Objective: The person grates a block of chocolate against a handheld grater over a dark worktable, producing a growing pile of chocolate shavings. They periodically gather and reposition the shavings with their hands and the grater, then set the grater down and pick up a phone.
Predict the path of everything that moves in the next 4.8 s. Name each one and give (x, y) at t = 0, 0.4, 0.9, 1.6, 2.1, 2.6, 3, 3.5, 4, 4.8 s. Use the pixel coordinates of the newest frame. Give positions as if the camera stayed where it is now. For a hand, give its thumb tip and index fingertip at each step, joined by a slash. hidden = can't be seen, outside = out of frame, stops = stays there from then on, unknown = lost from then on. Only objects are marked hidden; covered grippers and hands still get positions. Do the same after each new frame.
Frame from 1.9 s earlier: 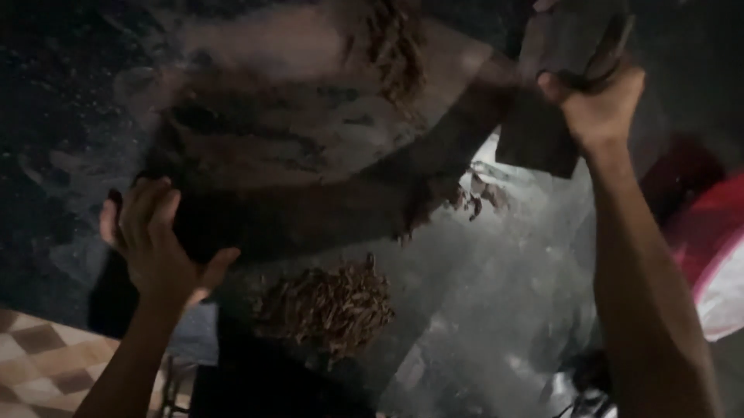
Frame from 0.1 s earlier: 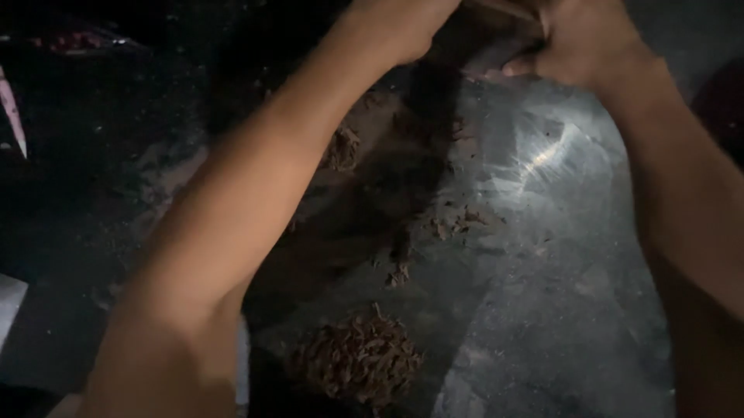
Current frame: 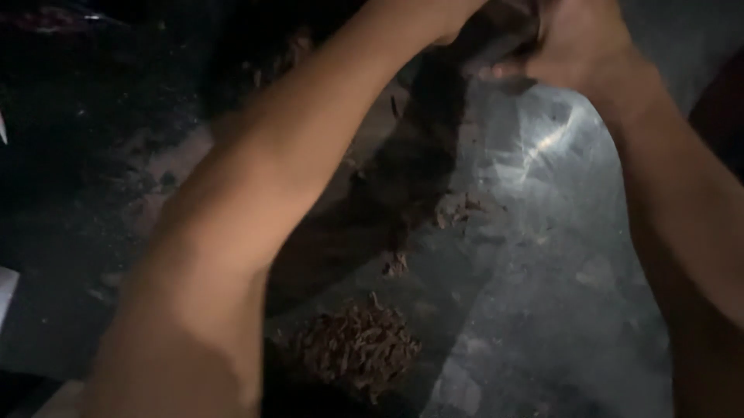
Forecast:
metal bench scraper with wooden handle: (494, 35) (490, 64) (479, 152) (509, 199) (467, 106) (374, 124) (368, 154) (373, 195) (383, 227) outside
left hand: (430, 28)/(451, 7) (438, 63)/(464, 40) (432, 132)/(457, 109) (533, 148)/(528, 143) unknown
right hand: (489, 82)/(486, 5) (487, 99)/(495, 42) (483, 172)/(496, 132) (501, 221)/(530, 214) (464, 135)/(491, 93) (389, 146)/(395, 105) (383, 159)/(393, 131) (393, 210)/(398, 169) (396, 242)/(404, 208) outside

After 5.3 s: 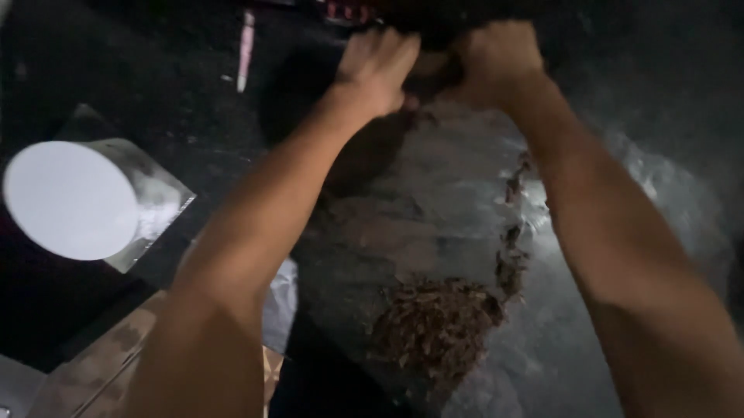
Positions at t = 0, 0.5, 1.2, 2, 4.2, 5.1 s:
metal bench scraper with wooden handle: (432, 72) (393, 154) (507, 312) (367, 335) (577, 334) (542, 337)
left hand: (411, 89)/(411, 40) (363, 158)/(361, 147) (482, 305)/(489, 289) (347, 332)/(357, 321) unknown
right hand: (440, 89)/(464, 51) (427, 167)/(443, 149) (527, 326)/(527, 309) (381, 355)/(382, 327) (557, 353)/(569, 329) (533, 355)/(547, 338)

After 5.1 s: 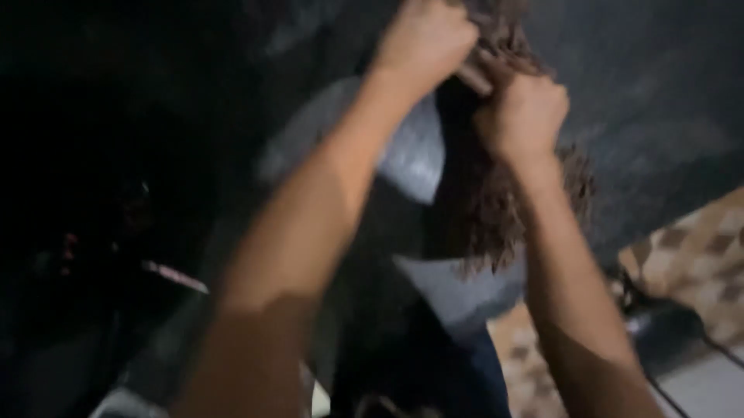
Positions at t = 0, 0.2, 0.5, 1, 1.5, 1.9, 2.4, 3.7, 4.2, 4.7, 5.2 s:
metal bench scraper with wooden handle: (482, 64) (507, 80) (391, 302) (437, 266) (473, 93) (403, 285) (508, 231) (327, 189) (190, 280) (219, 205) (352, 321)
pile of chocolate shavings: (511, 203) (511, 203) (511, 203) (500, 188) (480, 54) (432, 152) stops
right hand: (496, 91)/(487, 60) (511, 100)/(507, 81) (419, 327)/(409, 295) (452, 293)/(448, 262) (492, 122)/(490, 108) (424, 310)/(417, 282) (521, 254)/(521, 226) (343, 215)/(332, 199) (217, 301)/(196, 277) (218, 235)/(214, 218) (366, 338)/(356, 317)

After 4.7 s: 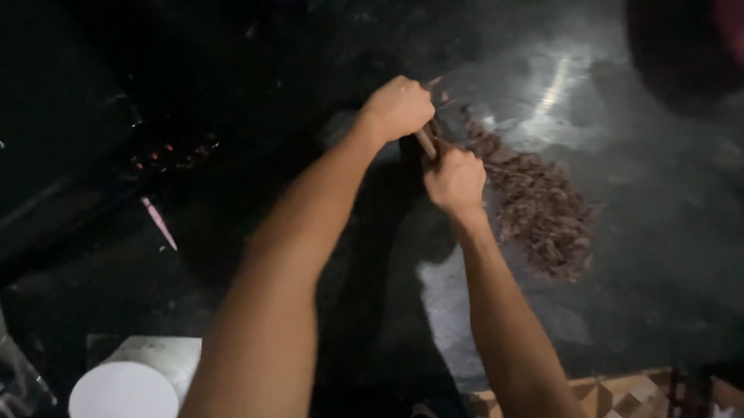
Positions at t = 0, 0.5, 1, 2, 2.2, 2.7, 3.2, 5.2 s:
metal bench scraper with wooden handle: (432, 137) (454, 303) (529, 231) (464, 245) (443, 218) (390, 202) (646, 360) (430, 147)
pile of chocolate shavings: (541, 211) (541, 211) (476, 160) (326, 161) stops
left hand: (417, 117)/(410, 113) (430, 315)/(437, 303) (503, 262)/(506, 237) (444, 258)/(448, 237) (415, 240)/(421, 219) (358, 216)/(367, 202) (618, 379)/(616, 369) (443, 171)/(428, 153)
right hand: (428, 156)/(431, 142) (463, 325)/(465, 299) (546, 231)/(538, 215) (497, 243)/(482, 223) (453, 223)/(454, 201) (419, 213)/(413, 193) (672, 395)/(670, 362) unknown

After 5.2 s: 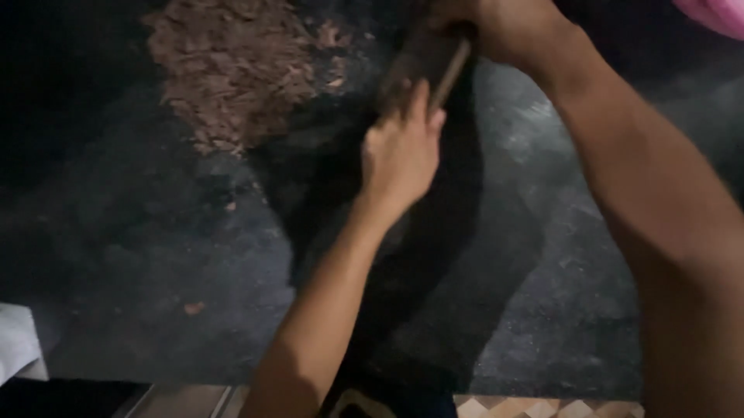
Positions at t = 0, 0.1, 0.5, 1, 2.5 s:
metal bench scraper with wooden handle: (424, 70) (375, 52) (481, 170) (445, 220) (369, 109)
left hand: (438, 114)/(419, 80) (391, 96)/(371, 63) (355, 295)/(343, 253) (285, 394)/(285, 380) (250, 393)/(251, 387)

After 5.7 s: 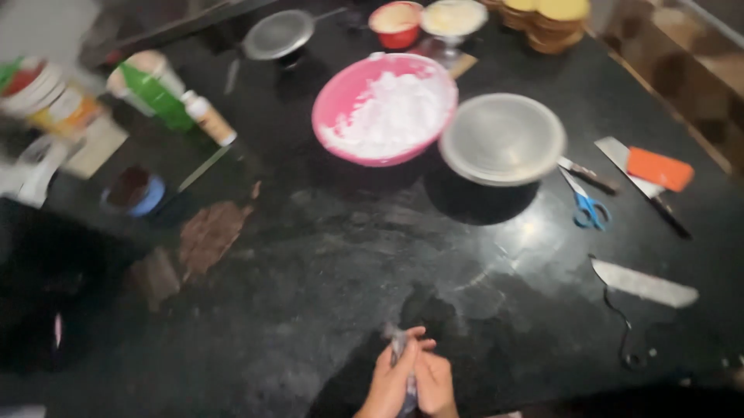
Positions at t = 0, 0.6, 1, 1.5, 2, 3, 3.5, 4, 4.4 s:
dark wiping cloth: (402, 366) (425, 351) (376, 395) outside outside outside outside outside outside
left hand: (403, 345)/(418, 330) (392, 401)/(383, 362) outside/(337, 410) outside outside outside outside outside outside
right hand: (419, 350)/(411, 358) (425, 335)/(427, 305) unknown

